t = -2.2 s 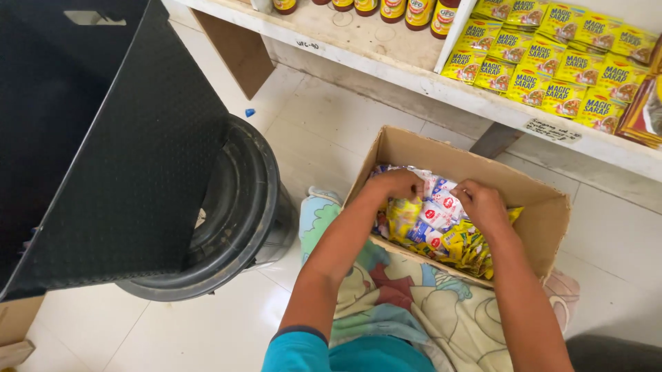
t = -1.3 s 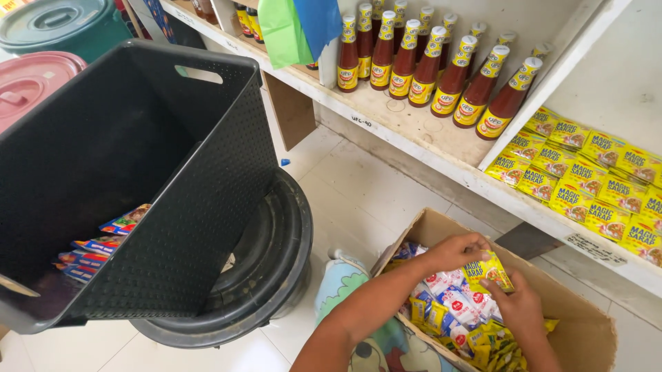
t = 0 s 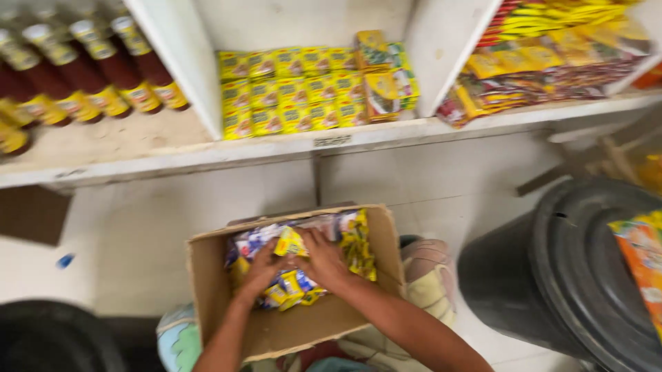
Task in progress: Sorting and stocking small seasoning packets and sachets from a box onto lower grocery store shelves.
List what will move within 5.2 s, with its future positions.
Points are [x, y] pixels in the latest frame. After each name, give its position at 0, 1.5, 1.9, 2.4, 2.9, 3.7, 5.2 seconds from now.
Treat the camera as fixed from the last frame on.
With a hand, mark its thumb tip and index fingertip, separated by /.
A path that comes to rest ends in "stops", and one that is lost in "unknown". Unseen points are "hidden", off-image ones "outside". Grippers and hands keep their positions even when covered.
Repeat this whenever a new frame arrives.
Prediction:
yellow Magic Sarap sachet: [291, 243] [273, 236] [278, 217] [280, 213] [303, 186] [268, 131] [258, 134]
yellow Magic Sarap sachet: [289, 244] [282, 231] [284, 216] [276, 215] [272, 219] stops
left hand: [291, 256]/[289, 239] [284, 234]/[281, 226] [283, 224]/[281, 212] [274, 217]/[271, 209] [270, 221]/[265, 210] stops
right hand: [292, 260]/[297, 227] [288, 239]/[290, 210] [301, 214]/[304, 206] [308, 213]/[306, 207] [325, 197]/[326, 191] [289, 133]/[296, 124] [268, 140]/[269, 131]

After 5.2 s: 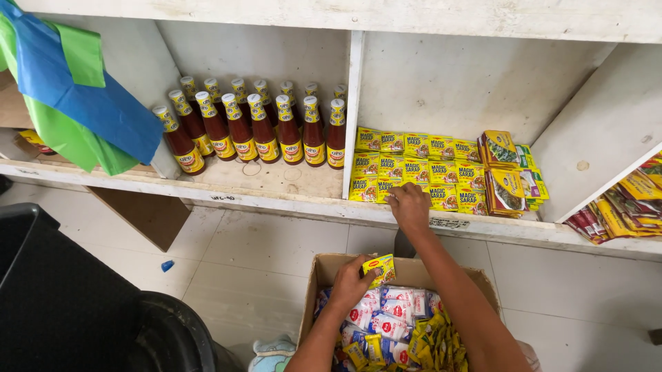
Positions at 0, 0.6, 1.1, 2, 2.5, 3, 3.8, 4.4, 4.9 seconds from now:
yellow Magic Sarap sachet: [379, 270] [379, 270] [379, 269] [380, 271] [380, 271] [377, 267] [385, 256] [383, 256] [380, 256]
left hand: [377, 272]/[373, 259] [378, 272]/[374, 261] [378, 272]/[371, 261] [378, 273]/[373, 263] [378, 273]/[373, 262] [375, 269]/[369, 259] [383, 259]/[378, 248] [377, 265]/[371, 255] [370, 264]/[368, 260]
right hand: [386, 199]/[390, 192] [409, 189]/[396, 172] [410, 186]/[399, 168] [424, 188]/[411, 171] [407, 189]/[394, 171] [382, 203]/[375, 185] [399, 269]/[403, 243] [405, 262]/[404, 251] [402, 264]/[402, 252]

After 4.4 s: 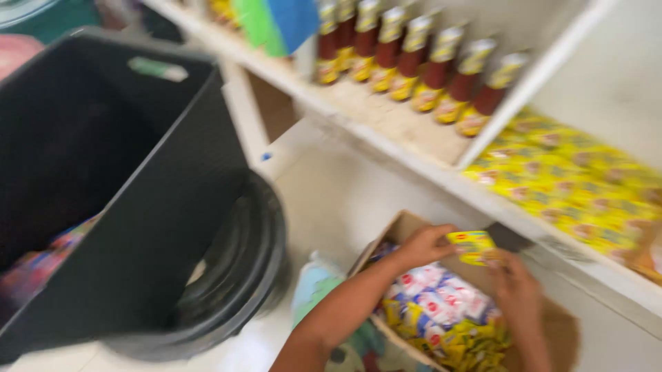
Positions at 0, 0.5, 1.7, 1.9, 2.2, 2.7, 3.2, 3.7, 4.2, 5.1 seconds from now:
yellow Magic Sarap sachet: [472, 247] [468, 245] [589, 201] [585, 200] [584, 199] [581, 201] [595, 193] stops
left hand: [460, 252]/[457, 240] [450, 248]/[449, 244] [454, 245]/[457, 238] [454, 245]/[457, 238] [453, 246]/[457, 240] [453, 247]/[456, 241] [455, 241]/[451, 236] [452, 224]/[450, 233] [459, 232]/[456, 246] [392, 282]/[385, 280]
right hand: [491, 265]/[494, 254] [490, 264]/[497, 253] [612, 208]/[623, 205] [598, 208]/[608, 207] [594, 206]/[603, 210] [584, 208]/[599, 212] [556, 226]/[566, 222] [425, 286]/[423, 280] [484, 267]/[482, 261] [554, 263]/[556, 257]

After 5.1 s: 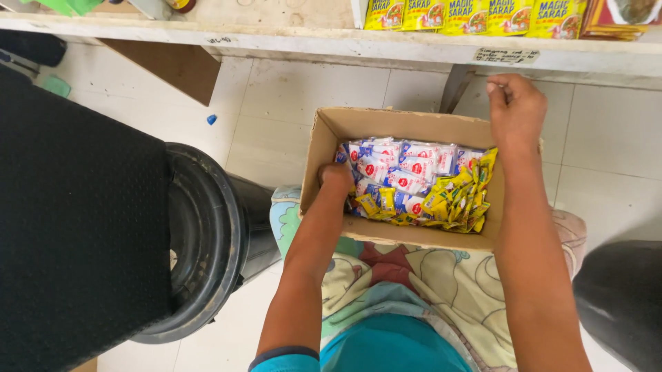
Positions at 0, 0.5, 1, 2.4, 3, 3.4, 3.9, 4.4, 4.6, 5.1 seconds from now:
open cardboard box: [409, 180] [409, 180] [409, 180] [409, 180] [409, 180] [409, 180] [406, 186] [410, 217] [405, 217] [402, 216]
yellow Magic Sarap sachet: hidden [392, 144] [382, 134] outside [558, 6] [558, 16] stops
left hand: [358, 186]/[353, 187] [374, 151]/[373, 152] [378, 136]/[372, 116] [378, 128]/[380, 109] [376, 129]/[380, 110] [378, 129]/[379, 122] [388, 139]/[387, 133] [395, 182]/[396, 178] [404, 191]/[405, 187] [437, 199]/[436, 199]
right hand: [492, 88]/[493, 81] [403, 148]/[413, 131] [396, 135]/[397, 124] [517, 12]/outside [503, 22]/[504, 9] [517, 49]/[521, 29] [488, 113]/[500, 124] [504, 147]/[511, 161] [497, 154]/[502, 167] [522, 149]/[519, 145]

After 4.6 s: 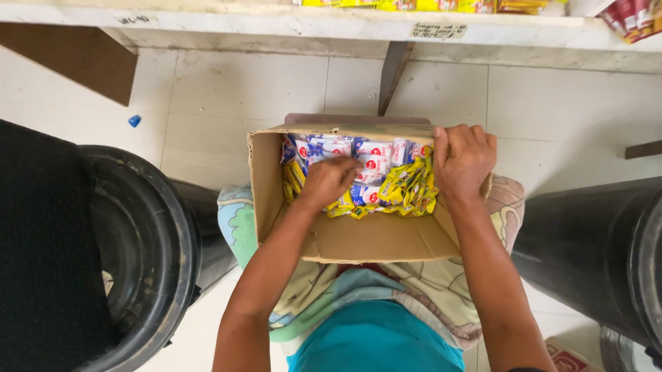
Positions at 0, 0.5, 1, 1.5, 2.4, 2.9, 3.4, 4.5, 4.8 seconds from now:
open cardboard box: [364, 192] [362, 195] [361, 193] [360, 177] stops
bunch of yellow seasoning sachets: hidden hidden [406, 171] [394, 162] [435, 114] [445, 109] [406, 133] [398, 133] [405, 127]
left hand: [360, 172]/[360, 169] [388, 180]/[388, 180] [388, 176]/[386, 174] [373, 151]/[375, 151] [419, 214]/[415, 212] [413, 189]/[406, 185] [396, 147]/[393, 146] [403, 177]/[404, 164] [383, 152]/[385, 146]
right hand: [438, 130]/[443, 141] [457, 124]/[454, 120] [459, 121]/[455, 120] [389, 183]/[387, 151] [439, 115]/[441, 116] [446, 111]/[450, 110] [416, 128]/[411, 108] [403, 142]/[397, 121] [408, 132]/[408, 116]

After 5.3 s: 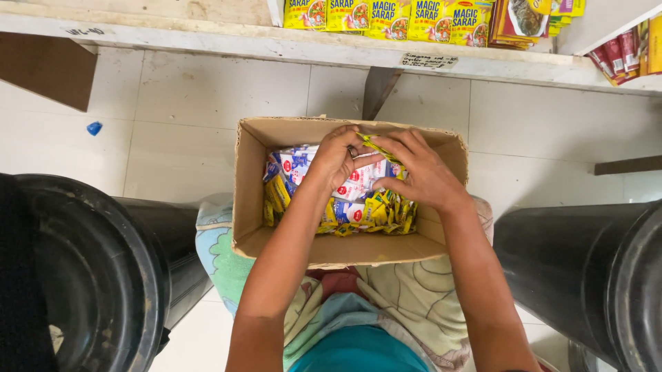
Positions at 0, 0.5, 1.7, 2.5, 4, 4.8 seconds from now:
bunch of yellow seasoning sachets: [376, 148] [404, 132] [398, 133] [362, 156] [413, 129] [478, 119]
left hand: [360, 139]/[361, 131] [409, 214]/[417, 210] [395, 207]/[388, 200] [345, 155]/[355, 146] [340, 193]/[340, 194] [359, 211]/[367, 207]
right hand: [384, 171]/[376, 139] [408, 134]/[411, 117] [402, 137]/[405, 118] [380, 173]/[370, 148] [419, 135]/[427, 117] [479, 128]/[505, 115]

